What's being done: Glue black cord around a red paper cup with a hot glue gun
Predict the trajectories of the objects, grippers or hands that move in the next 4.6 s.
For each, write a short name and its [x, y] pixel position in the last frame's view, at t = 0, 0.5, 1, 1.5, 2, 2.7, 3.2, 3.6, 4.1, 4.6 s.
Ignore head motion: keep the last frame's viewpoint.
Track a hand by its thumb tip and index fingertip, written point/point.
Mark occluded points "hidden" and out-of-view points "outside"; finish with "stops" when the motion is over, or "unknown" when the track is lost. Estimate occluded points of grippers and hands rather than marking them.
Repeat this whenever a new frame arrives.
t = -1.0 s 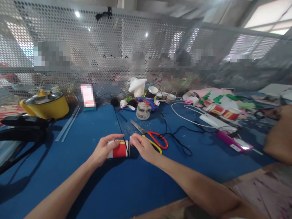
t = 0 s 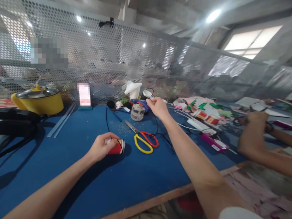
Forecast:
red and white paper cup: [115, 147] [115, 147] [107, 145] [105, 147] stops
black cord: [119, 142] [118, 142] [113, 138] [110, 140] stops
blue hot glue gun: [142, 103] [142, 100] [140, 119] [132, 138] [132, 142] [132, 146] stops
left hand: [119, 141]/[119, 142] [118, 141]/[119, 141] [113, 135]/[111, 136] [110, 137]/[109, 138] stops
right hand: [146, 101]/[149, 103] [141, 104]/[140, 106] [136, 126]/[137, 127] [129, 146]/[132, 148] [130, 149]/[136, 155] [132, 151]/[135, 153] stops

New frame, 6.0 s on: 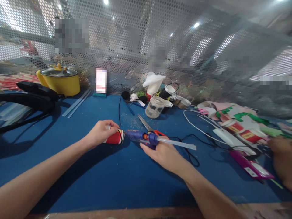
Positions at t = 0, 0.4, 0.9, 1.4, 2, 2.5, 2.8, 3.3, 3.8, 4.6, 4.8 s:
right hand: [143, 143]/[147, 149] [142, 140]/[148, 147] [142, 141]/[148, 148] [142, 141]/[148, 148] [143, 144]/[151, 154] [143, 144]/[146, 150] [144, 147]/[147, 153] [142, 141]/[148, 148] [142, 141]/[149, 149] [143, 142]/[150, 150] [141, 140]/[147, 147]

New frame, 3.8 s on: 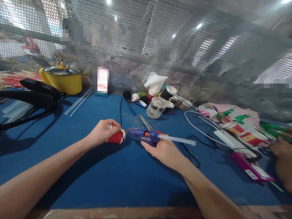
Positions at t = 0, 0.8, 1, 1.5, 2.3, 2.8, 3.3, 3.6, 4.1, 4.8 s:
red and white paper cup: [116, 137] [115, 137] [116, 137] [116, 137] [115, 136] [114, 136] [123, 139] [124, 141] [121, 138] [123, 140]
black cord: [121, 130] [121, 130] [121, 131] [121, 130] [119, 128] [119, 128] [124, 134] [127, 124] [134, 127] [134, 128]
blue hot glue gun: [145, 135] [146, 136] [144, 133] [145, 138] [166, 103] [164, 101] stops
left hand: [120, 128]/[120, 130] [120, 129]/[120, 129] [120, 129]/[120, 129] [120, 129]/[120, 130] [119, 128]/[118, 129] [119, 128]/[119, 128] [123, 136]/[127, 135] [124, 139]/[128, 139] [126, 130]/[125, 128] [128, 133]/[126, 133]
right hand: [144, 140]/[151, 149] [144, 141]/[151, 150] [142, 139]/[148, 146] [144, 143]/[149, 151] [161, 103]/[162, 109] [164, 95]/[164, 105] [127, 116]/[123, 129] [123, 126]/[121, 126] [134, 116]/[135, 118] [132, 117]/[133, 121]

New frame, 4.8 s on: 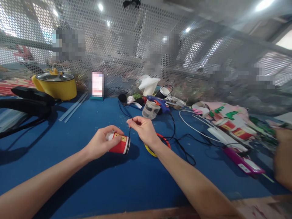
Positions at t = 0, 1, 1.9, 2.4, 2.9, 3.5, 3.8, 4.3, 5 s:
red and white paper cup: [119, 144] [117, 141] [112, 136] [111, 136] [112, 137] [113, 137] [112, 136] [113, 134] [114, 133]
black cord: [130, 131] [124, 128] [122, 133] [121, 133] [122, 133] [121, 133] [122, 132] stops
left hand: [124, 137]/[122, 136] [121, 132]/[119, 132] [117, 127]/[114, 127] [116, 127]/[113, 127] [116, 127]/[114, 127] [115, 128]/[114, 128] [115, 127]/[113, 127] [116, 127]/[115, 127] [116, 127]/[117, 122]
right hand: [127, 120]/[128, 124] [122, 128]/[125, 131] [124, 135]/[122, 138] [122, 137]/[120, 139] [123, 137]/[121, 140] [123, 136]/[122, 140] [128, 131]/[123, 132] [126, 123]/[126, 132] [123, 127]/[125, 132]

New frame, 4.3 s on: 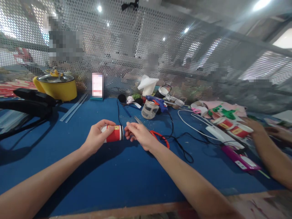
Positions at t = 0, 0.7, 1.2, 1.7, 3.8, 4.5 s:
left hand: [116, 126]/[115, 126] [116, 126]/[117, 121] [121, 133]/[123, 127] [120, 138]/[124, 128] [120, 135]/[122, 133] [120, 137]/[125, 134]
right hand: [126, 123]/[125, 131] [123, 126]/[124, 131] [128, 121]/[121, 122] [128, 122]/[121, 123] unknown

